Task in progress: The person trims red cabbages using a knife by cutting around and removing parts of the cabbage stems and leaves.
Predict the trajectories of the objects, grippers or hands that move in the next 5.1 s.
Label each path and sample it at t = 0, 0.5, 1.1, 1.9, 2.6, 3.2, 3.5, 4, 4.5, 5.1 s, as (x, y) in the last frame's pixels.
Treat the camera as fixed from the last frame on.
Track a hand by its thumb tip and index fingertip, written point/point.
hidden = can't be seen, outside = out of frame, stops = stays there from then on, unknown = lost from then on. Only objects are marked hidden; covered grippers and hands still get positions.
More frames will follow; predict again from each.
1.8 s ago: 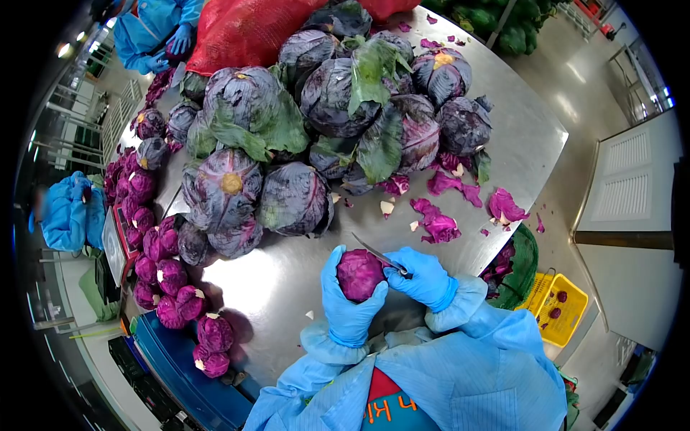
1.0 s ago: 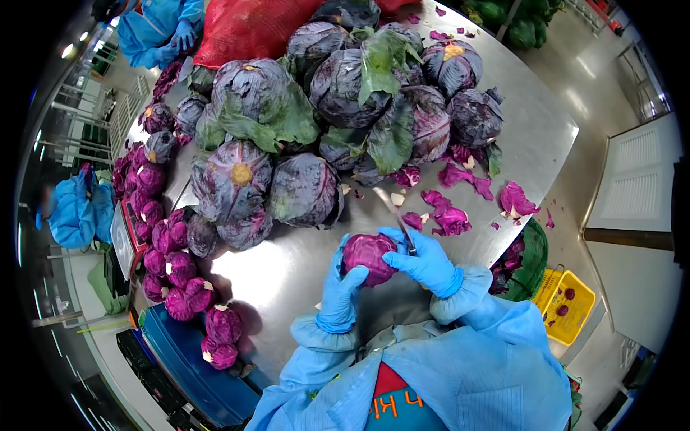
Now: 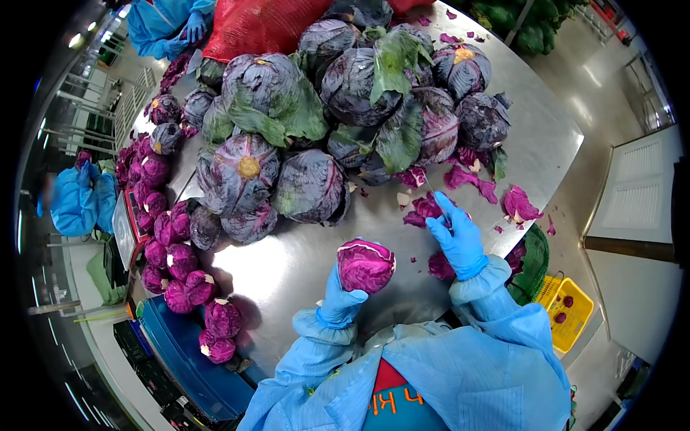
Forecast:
curved knife: (438, 207) (388, 243) (404, 285) (385, 275) (385, 265) (385, 256) (387, 271) (419, 213) (414, 226) (407, 244)
small purple cabbage: (365, 266) (374, 271) (365, 275) (377, 272) (378, 284) (381, 278) (385, 280) (381, 285) stops
left hand: (368, 296)/(360, 239) (364, 274)/(374, 248) (359, 302)/(372, 248) (403, 291)/(371, 244) (395, 306)/(369, 257) (398, 299)/(363, 249) (399, 304)/(363, 249) (397, 308)/(375, 258) (389, 318)/(365, 250) (391, 309)/(390, 266)
right hand: (425, 226)/(433, 203) (394, 272)/(386, 242) (399, 263)/(388, 246) (394, 279)/(384, 254) (448, 211)/(456, 209) (389, 287)/(383, 254) (398, 274)/(389, 254) (427, 226)/(432, 225) (389, 271)/(373, 255) (400, 289)/(396, 277)

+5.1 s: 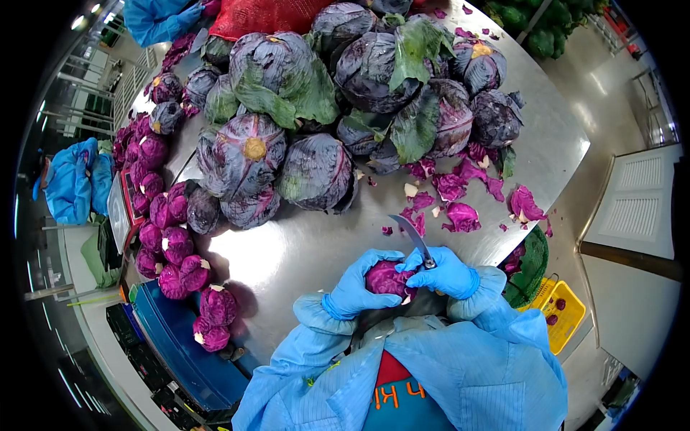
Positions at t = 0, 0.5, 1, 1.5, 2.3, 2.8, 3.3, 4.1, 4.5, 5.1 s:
curved knife: (416, 237) (441, 250) (426, 249) (430, 245) (437, 228) (401, 264) (435, 245) (394, 264) (407, 227) (370, 249)
small purple cabbage: (389, 281) (371, 264) (376, 267) (375, 269) (381, 277) (372, 274) (381, 283) (374, 277) (368, 264) (342, 260)
left hand: (399, 303)/(398, 259) (367, 260)/(364, 233) (373, 270)/(365, 239) (383, 293)/(365, 230) (397, 309)/(382, 244) (394, 302)/(375, 241) (401, 312)/(383, 252) (377, 288)/(372, 246) (386, 285)/(355, 232) (370, 274)/(325, 232)
right hand: (408, 283)/(404, 270) (414, 266)/(426, 214) (411, 243)/(414, 230) (412, 261)/(405, 226) (412, 277)/(414, 267) (401, 275)/(389, 244) (413, 278)/(411, 269) (395, 273)/(391, 245) (412, 250)/(422, 234) (383, 267)/(404, 262)

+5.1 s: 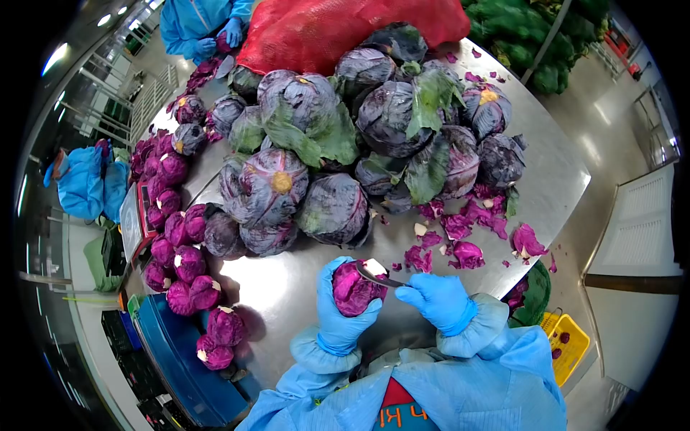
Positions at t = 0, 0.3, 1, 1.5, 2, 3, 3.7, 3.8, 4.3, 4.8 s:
curved knife: (383, 280) (438, 206) (379, 291) (355, 281) (347, 304) (341, 294) (344, 301) (346, 296) (410, 255) (453, 257)
small purple cabbage: (359, 288) (373, 298) (371, 306) (291, 358) (181, 327) (201, 320) stops
dark leafy red cabbage: (223, 234) (223, 234) (223, 234) (223, 234) (223, 234) (223, 234) (226, 262) (238, 277) (376, 309) (385, 308)
left hand: (383, 302)/(344, 263) (397, 315)/(359, 273) (393, 319)/(362, 285) (292, 367)/(276, 343) (190, 326)/(168, 322) (204, 326)/(192, 305) (208, 276)/(223, 257) (219, 293)/(234, 273) (370, 316)/(358, 300) (325, 300)/(323, 290)
right hand: (394, 297)/(414, 293) (441, 230)/(432, 248) (386, 306)/(398, 298) (353, 292)/(366, 307) (351, 320)/(345, 305) (359, 313)/(352, 299) (357, 313)/(349, 298) (364, 304)/(351, 287) (431, 255)/(422, 242) (443, 272)/(442, 251)

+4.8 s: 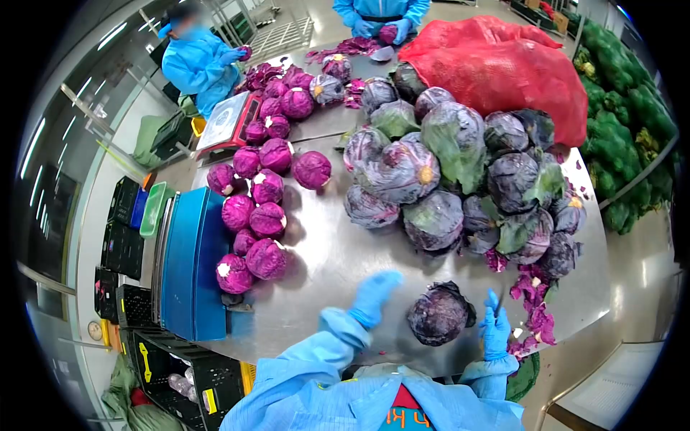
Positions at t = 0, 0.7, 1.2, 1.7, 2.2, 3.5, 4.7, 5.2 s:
curved knife: (498, 305) (471, 286) (467, 294) hidden hidden (407, 324) (424, 306) hidden
dark leafy red cabbage: (439, 314) (432, 305) (430, 314) (466, 338) (427, 356) (396, 320) (379, 315) (350, 323)
left hand: (398, 282)/(397, 275) (299, 154)/(282, 163) (416, 269)/(413, 263) (457, 358)/(477, 313) (407, 378)/(427, 360) (393, 347)/(394, 292) (372, 340)/(372, 287) (347, 345)/(335, 293)
right hand: (486, 312)/(492, 297) (450, 315)/(466, 287) (457, 309)/(461, 297) (473, 299)/(472, 298) (479, 313)/(478, 314) (411, 347)/(415, 339) (415, 324)/(417, 320) (450, 317)/(451, 312)

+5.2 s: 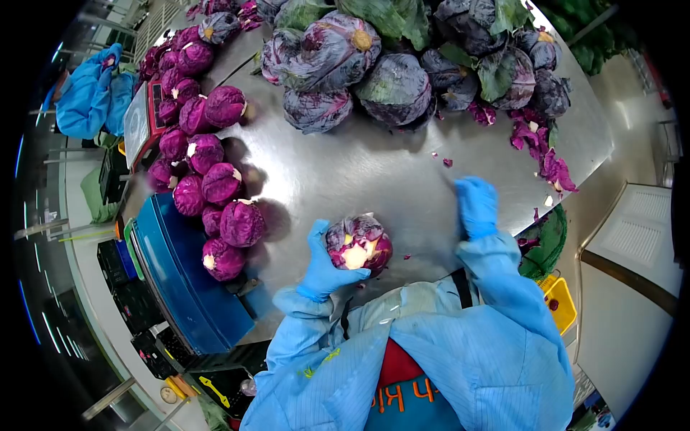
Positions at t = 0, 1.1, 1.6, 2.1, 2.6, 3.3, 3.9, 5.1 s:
curved knife: hidden (464, 185) (535, 198) (433, 212) (450, 213) (471, 216) (445, 212) hidden
dark leafy red cabbage: (358, 246) (439, 232) (404, 224) (414, 227) (415, 221) (416, 216) (412, 216) (419, 200)
narrow magenta cabbage leaf: hidden (452, 206) (522, 207) stops
left hand: (367, 274)/(325, 220) (449, 258)/(416, 209) (411, 245)/(372, 204) (425, 252)/(389, 198) (425, 243)/(391, 193) (426, 228)/(388, 190) (426, 220)/(391, 176) (428, 235)/(397, 166)
right hand: (461, 191)/(460, 185) (462, 200)/(465, 193) (523, 210)/(540, 202) (439, 242)/(440, 220) (441, 236)/(444, 222) (469, 241)/(472, 232) (432, 238)/(441, 223) (466, 245)/(472, 240)

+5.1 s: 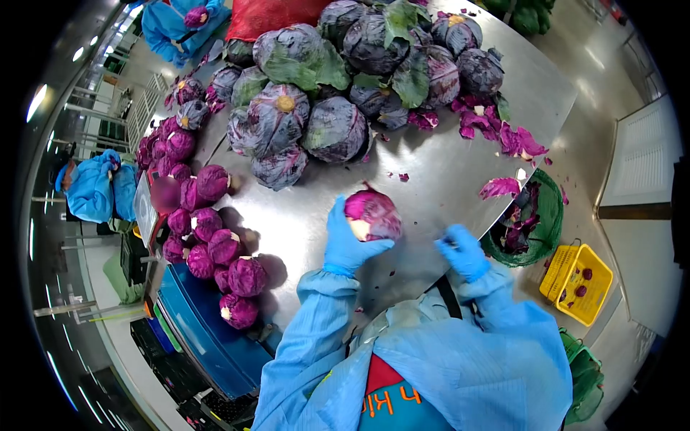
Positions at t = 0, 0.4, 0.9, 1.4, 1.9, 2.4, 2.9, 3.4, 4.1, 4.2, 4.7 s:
curved knife: hidden hidden hidden hidden (440, 194) (413, 208) (416, 205) (418, 202) (413, 193) (408, 197) hidden
dark leafy red cabbage: (372, 218) (399, 214) (405, 202) (376, 226) (388, 215) (397, 228) (402, 226) (390, 238) (382, 229) (382, 230) (368, 233)
broad magenta cabbage leaf: hidden hidden hidden (439, 197) (526, 210) (526, 210) (526, 210) (526, 210) (526, 210) (526, 210) hidden
left hand: (390, 246)/(345, 195) (406, 241)/(384, 183) (427, 227)/(388, 181) (397, 250)/(349, 208) (403, 233)/(382, 200) (394, 256)/(397, 199) (422, 244)/(377, 202) (407, 258)/(360, 219) (393, 246)/(350, 216) (379, 227)/(347, 209) (353, 228)/(339, 213)
right hand: (437, 245)/(443, 239) (437, 218)/(441, 202) (415, 194)/(423, 177) (453, 189)/(458, 190) (443, 222)/(440, 203) (424, 226)/(420, 216) (421, 225)/(420, 211) (407, 218)/(408, 212) (402, 215)/(402, 207) (399, 218)/(399, 209) (496, 199)/(500, 200)

